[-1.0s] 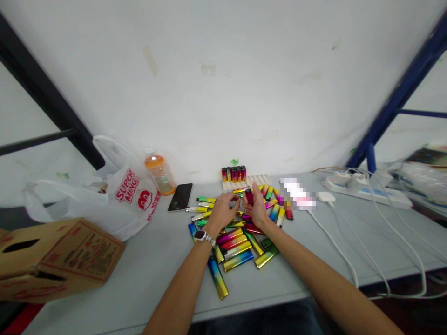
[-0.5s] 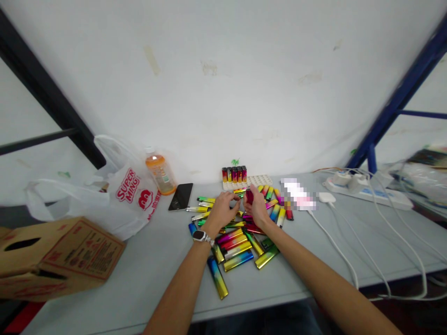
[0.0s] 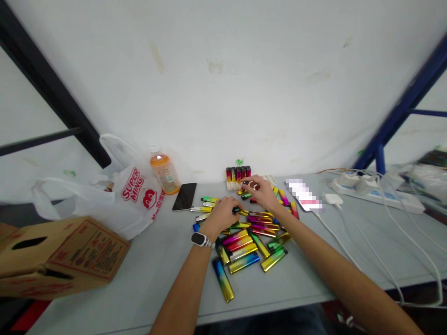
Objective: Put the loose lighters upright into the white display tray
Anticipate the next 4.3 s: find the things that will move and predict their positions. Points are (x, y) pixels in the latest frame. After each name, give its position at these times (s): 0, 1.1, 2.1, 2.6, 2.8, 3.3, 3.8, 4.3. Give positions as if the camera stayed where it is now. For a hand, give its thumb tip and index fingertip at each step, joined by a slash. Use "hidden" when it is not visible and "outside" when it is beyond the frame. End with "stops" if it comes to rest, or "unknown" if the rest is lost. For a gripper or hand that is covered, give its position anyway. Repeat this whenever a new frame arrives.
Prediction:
pink and gold lighter: (250, 186) (234, 178) stops
blue and gold lighter: hidden (228, 206) (244, 191) (257, 191) (260, 194) (258, 196) (259, 196) (252, 188)
left hand: (236, 214)/(243, 210) (238, 209)/(241, 205) (246, 195)/(238, 196) (243, 199)/(240, 206) (246, 201)/(242, 208) (247, 203)/(244, 211) (239, 214)/(239, 210) (240, 215)/(240, 211)
right hand: (244, 185)/(242, 181) (233, 174)/(231, 172) (248, 189)/(251, 195) (254, 187)/(256, 189) (260, 182)/(256, 199) (259, 185)/(255, 203) (258, 187)/(257, 202) (245, 187)/(246, 188)

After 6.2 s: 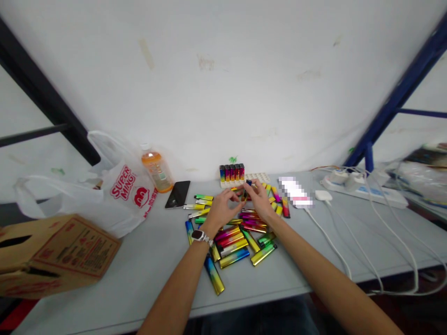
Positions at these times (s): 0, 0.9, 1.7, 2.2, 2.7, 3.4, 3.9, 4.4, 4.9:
blue and gold lighter: (242, 191) (254, 187) (246, 191) (246, 186) (246, 178) (242, 173) stops
blue and gold lighter: (214, 274) (227, 243) (222, 243) stops
blue and gold lighter: (234, 258) (244, 247) stops
left hand: (242, 203)/(239, 205) (237, 180)/(239, 181) (232, 198)/(237, 199) (229, 205)/(237, 203) (232, 210)/(238, 207) (230, 207)/(236, 201) (240, 202)/(225, 199) (234, 198)/(225, 201) (234, 195)/(225, 198)
right hand: (244, 185)/(248, 188) (257, 176)/(252, 192) (244, 181)/(248, 194) (239, 186)/(245, 184) (245, 176)/(243, 172) (244, 173)/(241, 172) (248, 178)/(247, 169) (245, 186)/(245, 184) (243, 191)/(242, 191)

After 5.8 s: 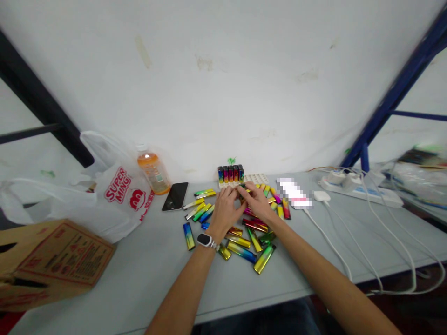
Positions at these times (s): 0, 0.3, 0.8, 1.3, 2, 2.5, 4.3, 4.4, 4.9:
green and gold lighter: (237, 194) (251, 187) (252, 194) (253, 195) (245, 182) (236, 176) stops
pink and gold lighter: hidden hidden hidden (228, 212) (231, 193) (227, 199) (248, 196) stops
left hand: (244, 200)/(240, 201) (230, 198)/(230, 202) (238, 203)/(238, 206) (232, 213)/(229, 209) (233, 201)/(235, 192) (231, 199)/(231, 198) (238, 199)/(237, 206) stops
right hand: (240, 187)/(240, 194) (250, 182)/(247, 189) (254, 182)/(251, 199) (252, 184)/(250, 200) (242, 182)/(242, 177) (235, 176)/(233, 175) (248, 183)/(248, 200) (248, 184)/(248, 200) (251, 182)/(247, 201)

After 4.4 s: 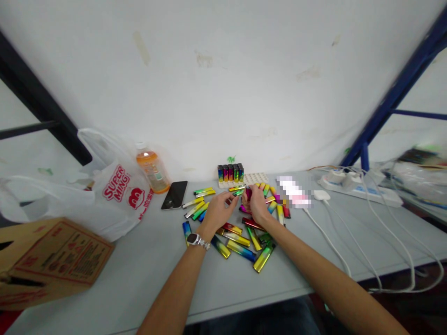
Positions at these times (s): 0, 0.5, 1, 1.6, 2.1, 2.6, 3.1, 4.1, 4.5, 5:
pink and gold lighter: (249, 195) (249, 195) (244, 188) (239, 180) (230, 174) stops
green and gold lighter: hidden hidden hidden (228, 200) (222, 195) (219, 190) (221, 192) (232, 187) (243, 194) (245, 194)
left hand: (238, 197)/(237, 204) (235, 199)/(234, 202) (234, 201)/(240, 195) (227, 204)/(234, 199) (226, 198)/(228, 192) (228, 191)/(227, 186) (226, 192)/(226, 187) (233, 191)/(230, 188) (235, 195)/(235, 192) (230, 198)/(233, 194)

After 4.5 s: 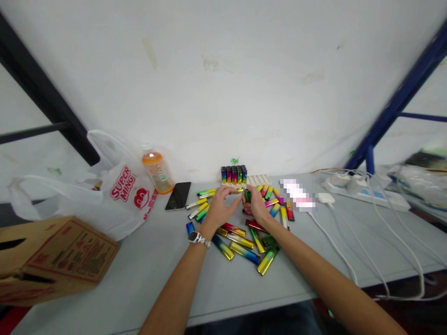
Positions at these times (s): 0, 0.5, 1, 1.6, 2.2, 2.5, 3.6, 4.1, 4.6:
green and gold lighter: (247, 195) (249, 195) (248, 195) (244, 190) (229, 178) stops
gold lighter: hidden hidden hidden (234, 198) (231, 203) (232, 199) (251, 193) (254, 196) (246, 191)
left hand: (239, 197)/(239, 193) (234, 199)/(237, 195) (234, 202)/(239, 191) (232, 203)/(233, 200) (225, 206)/(230, 206) (226, 203)/(230, 202) (233, 205)/(238, 204) (237, 207)/(240, 207) (237, 207)/(241, 207)
right hand: (247, 184)/(246, 200) (252, 181)/(246, 201) (248, 185)/(247, 200) (238, 190)/(241, 188) (229, 177)/(227, 176) (228, 176)/(227, 173) (253, 182)/(247, 197) (259, 180)/(252, 202) unknown

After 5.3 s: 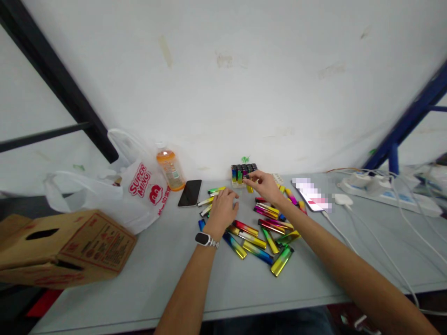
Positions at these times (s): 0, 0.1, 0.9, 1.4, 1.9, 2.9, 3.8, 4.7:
gold lighter: (249, 182) (243, 177) (234, 176) stops
gold lighter: hidden hidden (236, 199) (242, 200) (252, 189) (263, 195) (266, 189) (258, 175)
left hand: (237, 203)/(239, 199) (233, 202)/(234, 194) (234, 205)/(239, 203) (244, 202)/(249, 200) (252, 195)/(245, 196) (251, 196)/(249, 206) (254, 209)/(259, 204) (255, 211)/(260, 209)
right hand: (244, 180)/(245, 179) (241, 177)/(240, 173) (234, 175)/(233, 174) (247, 180)/(247, 177) (255, 186)/(257, 189) (260, 186)/(264, 200) (258, 185)/(257, 186) (258, 177)/(255, 174)

